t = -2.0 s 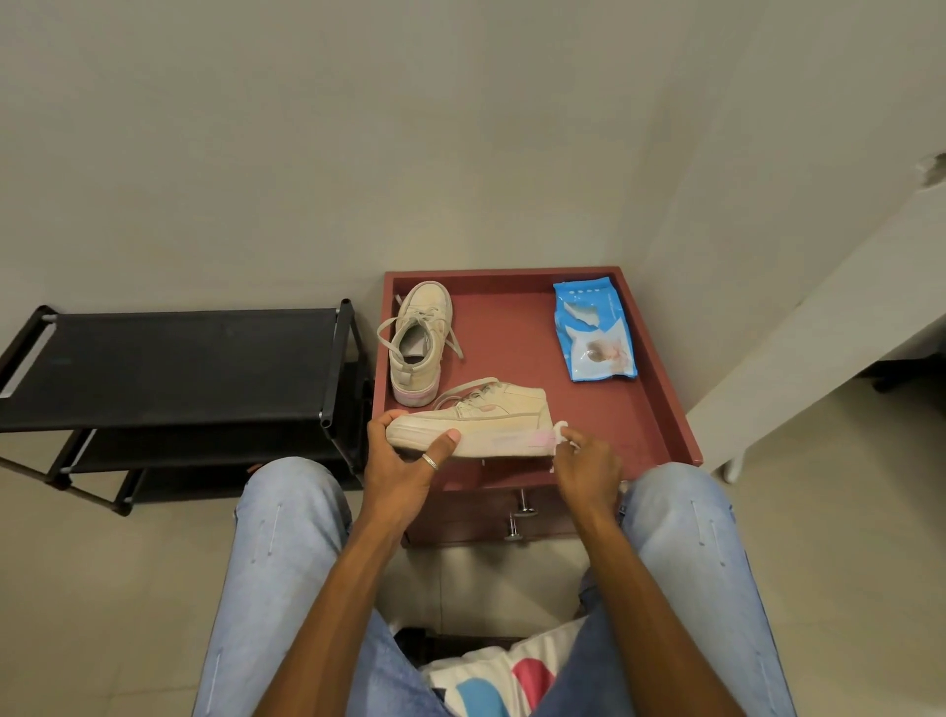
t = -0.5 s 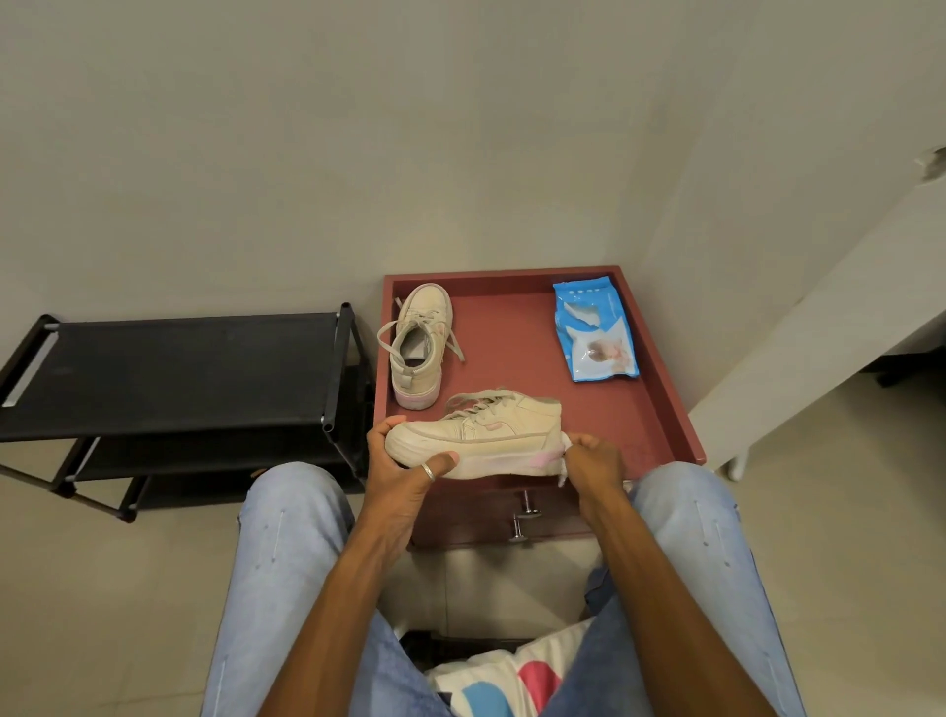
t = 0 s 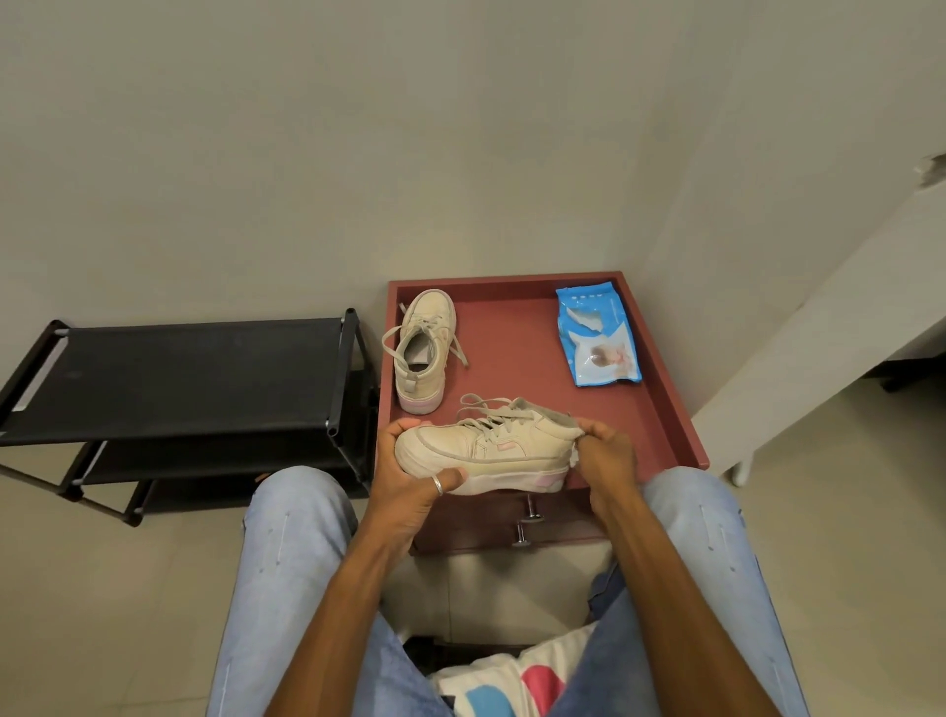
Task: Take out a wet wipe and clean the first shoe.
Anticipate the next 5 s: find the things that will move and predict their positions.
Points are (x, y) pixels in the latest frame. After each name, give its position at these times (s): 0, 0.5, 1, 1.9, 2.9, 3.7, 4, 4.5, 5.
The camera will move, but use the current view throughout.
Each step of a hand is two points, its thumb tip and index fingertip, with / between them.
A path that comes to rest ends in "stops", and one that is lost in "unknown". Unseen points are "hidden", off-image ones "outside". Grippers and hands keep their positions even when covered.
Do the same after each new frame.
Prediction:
white wet wipe: (575, 445) (578, 422) (583, 408) (564, 487) (548, 407) (563, 414) (585, 436) (547, 420) (574, 438)
right hand: (572, 444)/(564, 425) (575, 421)/(574, 413) (592, 413)/(577, 395) (577, 487)/(569, 484) (563, 409)/(538, 402) (555, 413)/(551, 425) (594, 436)/(582, 433) (549, 428)/(544, 417) (585, 450)/(568, 443)

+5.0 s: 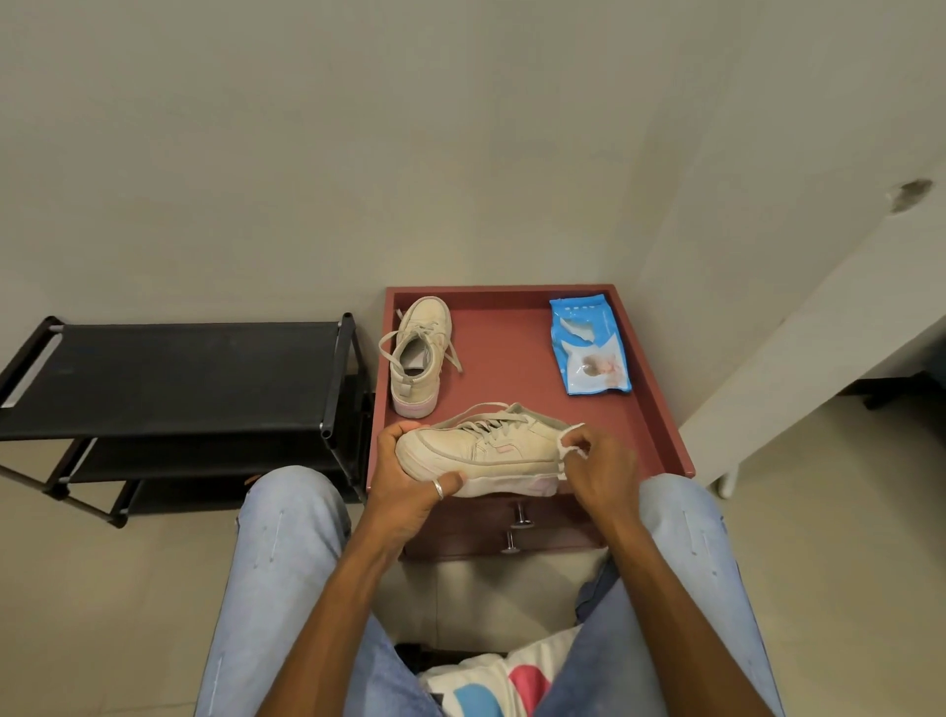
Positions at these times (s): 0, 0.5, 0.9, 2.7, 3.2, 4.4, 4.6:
cream sneaker: (485, 454) (483, 455) (481, 447) (499, 451) (491, 440) stops
white wet wipe: (566, 444) (537, 421) (489, 466) (406, 434) (451, 454) (424, 461) (435, 463)
left hand: (464, 482)/(421, 428) (465, 485)/(424, 430) (477, 487)/(423, 426) (435, 485)/(420, 463) (464, 482)/(403, 411) (460, 484)/(419, 416) (456, 489)/(416, 416)
right hand: (577, 455)/(560, 448) (542, 441)/(526, 429) (505, 447)/(490, 444) (424, 477)/(432, 450) (478, 480)/(447, 463) (444, 473)/(426, 464) (455, 478)/(438, 469)

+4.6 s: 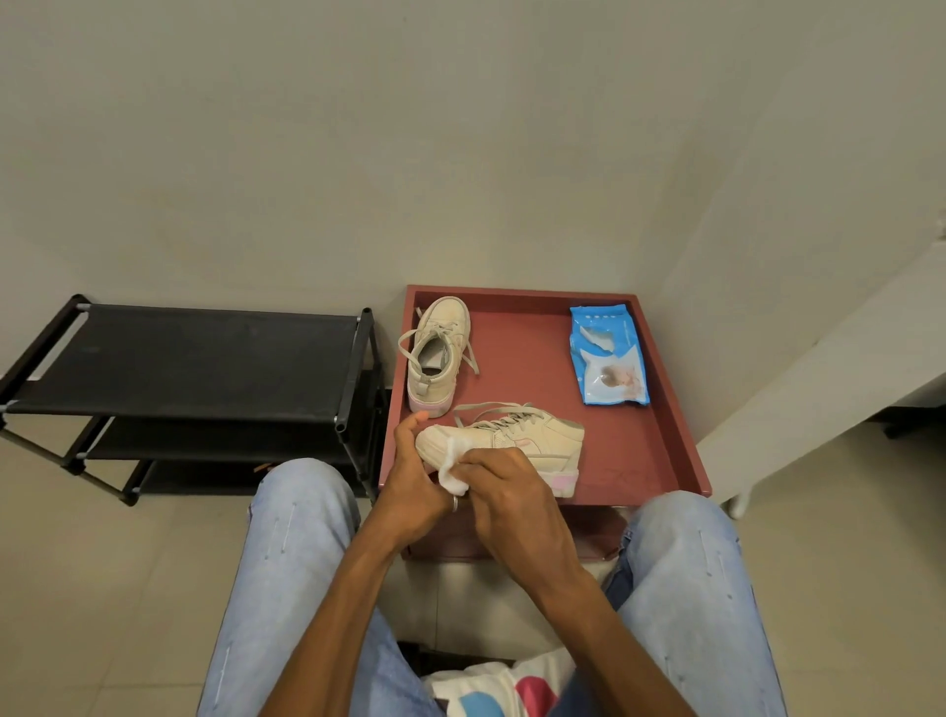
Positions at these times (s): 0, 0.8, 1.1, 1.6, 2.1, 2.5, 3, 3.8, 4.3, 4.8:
cream sneaker: (511, 442) (501, 444) (502, 437) (499, 442) (499, 445) (505, 446) (499, 453) (502, 464) (505, 461) (510, 462)
white wet wipe: (452, 466) (520, 463) (495, 459) (520, 463) (530, 450) (491, 433) (492, 433) (511, 430) (562, 433) (591, 429)
left hand: (470, 492)/(434, 416) (478, 469)/(439, 418) (476, 472)/(437, 419) (476, 470)/(435, 416) (475, 473)/(436, 421) (477, 484)/(441, 425) (484, 492)/(447, 422) stops
right hand: (471, 482)/(454, 471) (540, 481)/(524, 470) (515, 479)/(496, 472) (536, 481)/(519, 471) (545, 468)/(531, 457) (505, 461)/(487, 444) (513, 445)/(495, 425) (554, 446)/(519, 432) (589, 458)/(567, 428) (591, 431)/(594, 432)

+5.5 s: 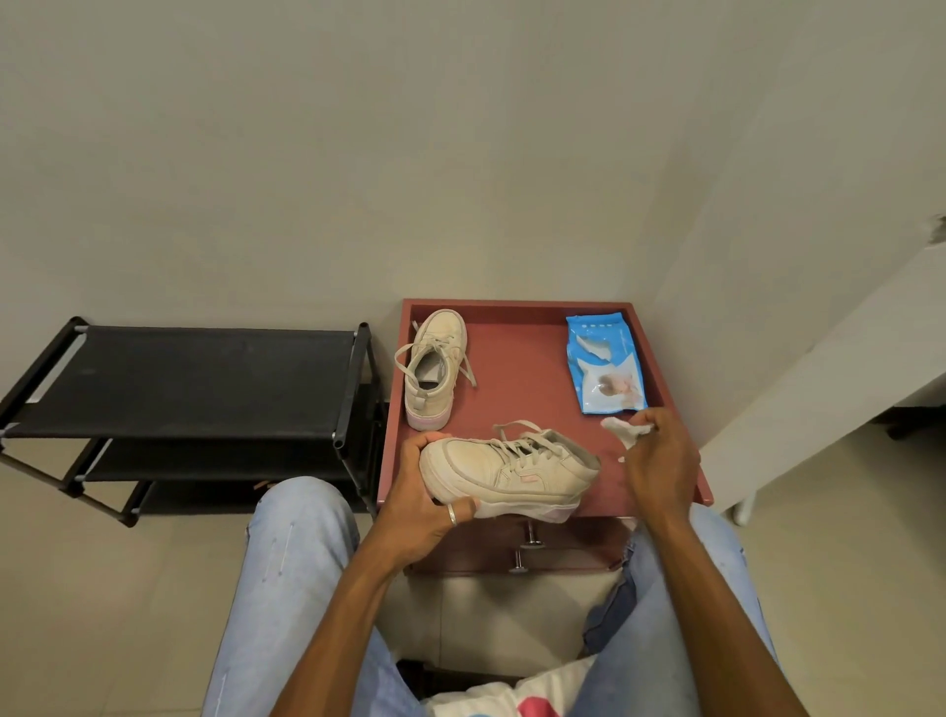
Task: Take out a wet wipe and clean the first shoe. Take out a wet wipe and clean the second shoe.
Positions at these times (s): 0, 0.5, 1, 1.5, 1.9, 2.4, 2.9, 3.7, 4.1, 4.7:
cream sneaker: (510, 475) (504, 475) (509, 425) (557, 395) (529, 387) (531, 363) (536, 370) stops
cream sneaker: (435, 368) (435, 368) (435, 368) (435, 368) (435, 368) (439, 350) (448, 372) (461, 469) (466, 484) (465, 487)
white wet wipe: (625, 430) (589, 447) (601, 445) hidden hidden hidden (555, 413) (534, 516) (515, 492) (545, 369)
left hand: (472, 510)/(444, 442) (483, 506)/(445, 437) (462, 453)/(440, 424) (477, 455)/(460, 432) (457, 433)/(437, 403) (444, 411)/(432, 388) (447, 420)/(434, 418) (431, 450)/(418, 459) (444, 474)/(437, 477) (439, 475)/(438, 468)
right hand: (627, 428)/(635, 422) (554, 438)/(562, 447) (574, 430)/(572, 449) (598, 421)/(598, 435) (563, 393)/(566, 407) (566, 363)/(577, 377) (545, 404)/(545, 409) (523, 474)/(527, 473) (501, 472)/(494, 464) (535, 316)/(524, 330)

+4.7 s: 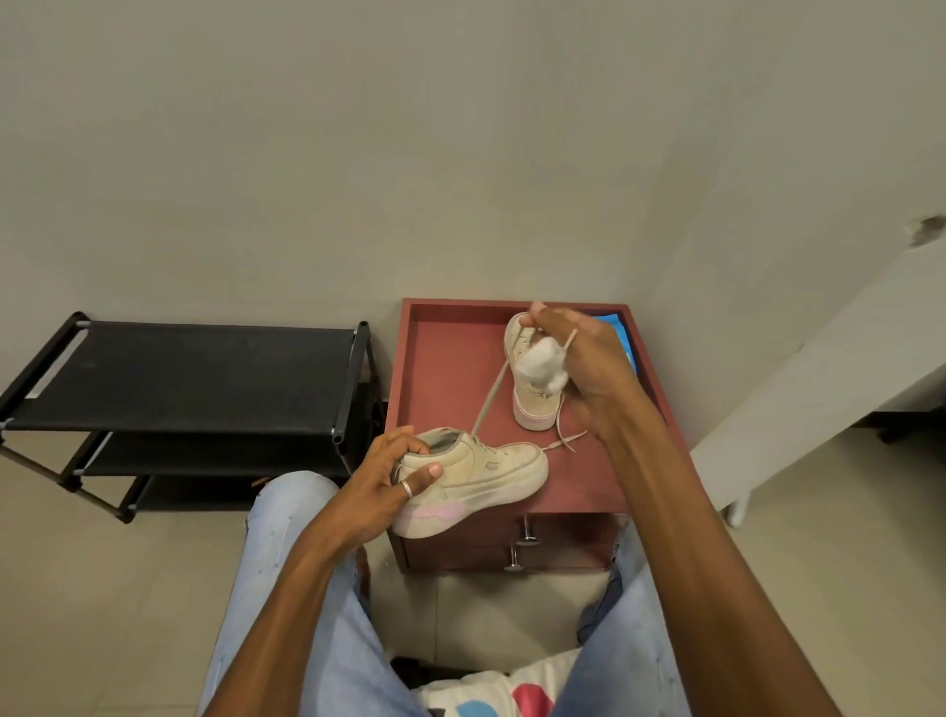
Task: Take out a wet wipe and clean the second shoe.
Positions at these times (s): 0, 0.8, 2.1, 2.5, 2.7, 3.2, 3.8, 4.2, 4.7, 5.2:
cream sneaker: (463, 478) (457, 467) (459, 458) (462, 459) (451, 473) (468, 454) (455, 471) (454, 477) (459, 466) (466, 471)
white wet wipe: (542, 364) (527, 457) (408, 468) (441, 447) (451, 438) (410, 452) (465, 435) (455, 437) (464, 435) (477, 442)
left hand: (438, 468)/(437, 461) (425, 438)/(430, 439) (370, 407)/(432, 449) (376, 409)/(433, 445) (375, 408)/(433, 451) (382, 401)/(438, 443) (415, 420)/(446, 441) (420, 434)/(437, 441) (423, 426)/(421, 431) (428, 439)/(433, 445)
right hand: (533, 311)/(522, 325) (535, 440)/(526, 439) (396, 517)/(384, 505) (438, 495)/(420, 471) (466, 458)/(456, 437) (429, 477)/(425, 454) (484, 462)/(469, 437) (475, 465)/(460, 439) (484, 466)/(467, 442) (501, 476)/(480, 455)

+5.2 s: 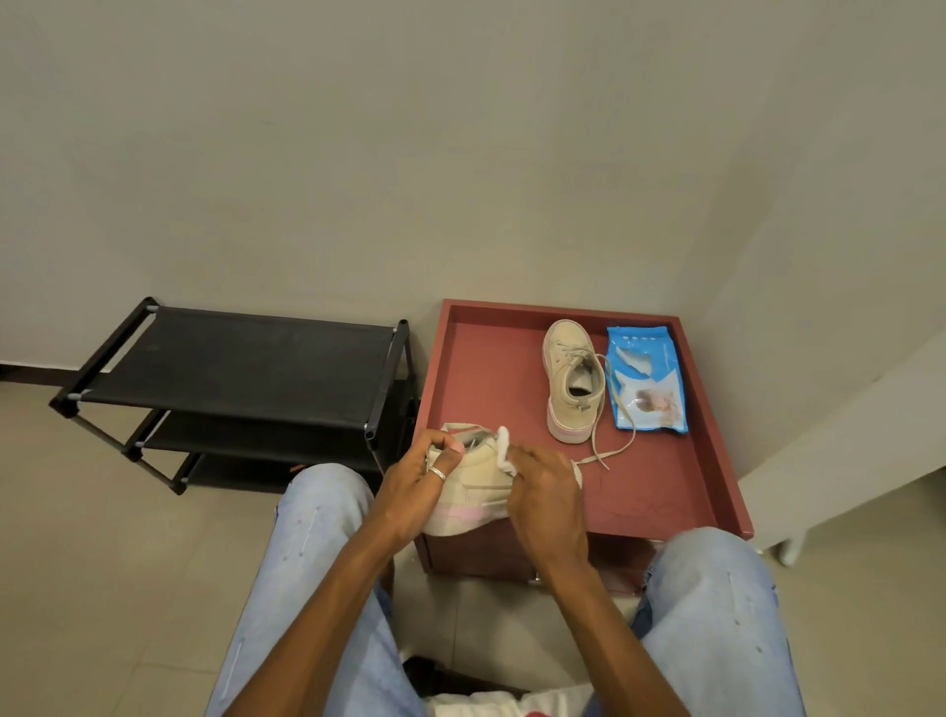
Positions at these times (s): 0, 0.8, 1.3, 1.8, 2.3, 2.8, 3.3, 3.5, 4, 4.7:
white wet wipe: (504, 451) (484, 458) (500, 460) (500, 457) (443, 473) (542, 457) (544, 469) (549, 470) (509, 502) (545, 473)
left hand: (453, 445)/(459, 451) (453, 444)/(459, 447) (454, 443)/(458, 445) (452, 434)/(455, 425) (432, 415)/(465, 442) (474, 449)/(463, 441) (486, 475)/(466, 438) (488, 479)/(467, 438) (486, 472)/(465, 438) (487, 498)/(466, 450)
right hand: (527, 489)/(506, 464) (495, 485)/(480, 472) (511, 493)/(494, 477) (506, 487)/(489, 468) (455, 503)/(444, 487) (564, 501)/(547, 486) (557, 491)/(546, 471) (552, 493)/(538, 477) (519, 498)/(509, 484) (547, 485)/(533, 482)

